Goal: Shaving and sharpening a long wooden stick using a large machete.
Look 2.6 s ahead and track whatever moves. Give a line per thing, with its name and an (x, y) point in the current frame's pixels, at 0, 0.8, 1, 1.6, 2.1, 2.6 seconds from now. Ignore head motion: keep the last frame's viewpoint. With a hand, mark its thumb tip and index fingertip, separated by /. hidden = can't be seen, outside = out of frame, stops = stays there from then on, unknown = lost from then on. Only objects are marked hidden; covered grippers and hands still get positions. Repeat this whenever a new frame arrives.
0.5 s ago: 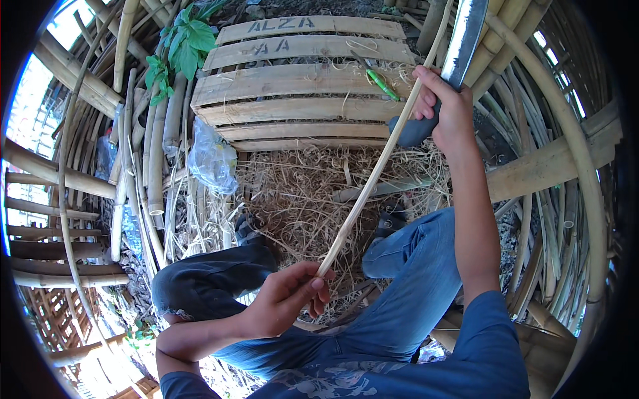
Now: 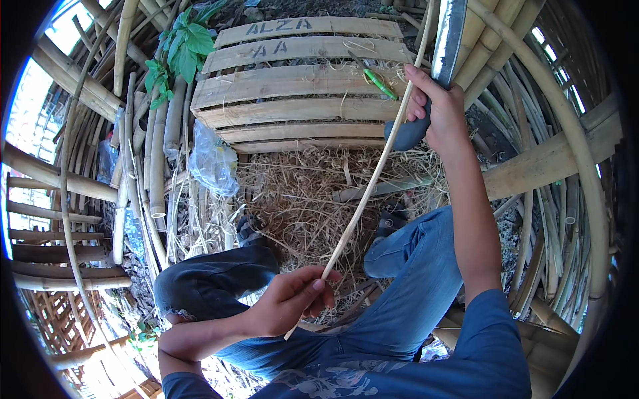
long thin bamboo stick: (377, 172) (380, 199) (380, 196) (381, 195) (380, 187) (337, 167)
machete with dark handle: (440, 74) (434, 88) (433, 85) (432, 86) (429, 83) (383, 74)
left hand: (321, 281)/(339, 274) (325, 323)/(342, 311) (325, 321)/(341, 310) (321, 320)/(342, 316) (319, 315)/(339, 305) (327, 219)/(334, 217)
right hand: (409, 68)/(409, 78) (416, 67)/(411, 75) (416, 66)/(410, 74) (410, 67)/(418, 84) (402, 70)/(412, 86) (351, 83)/(361, 96)

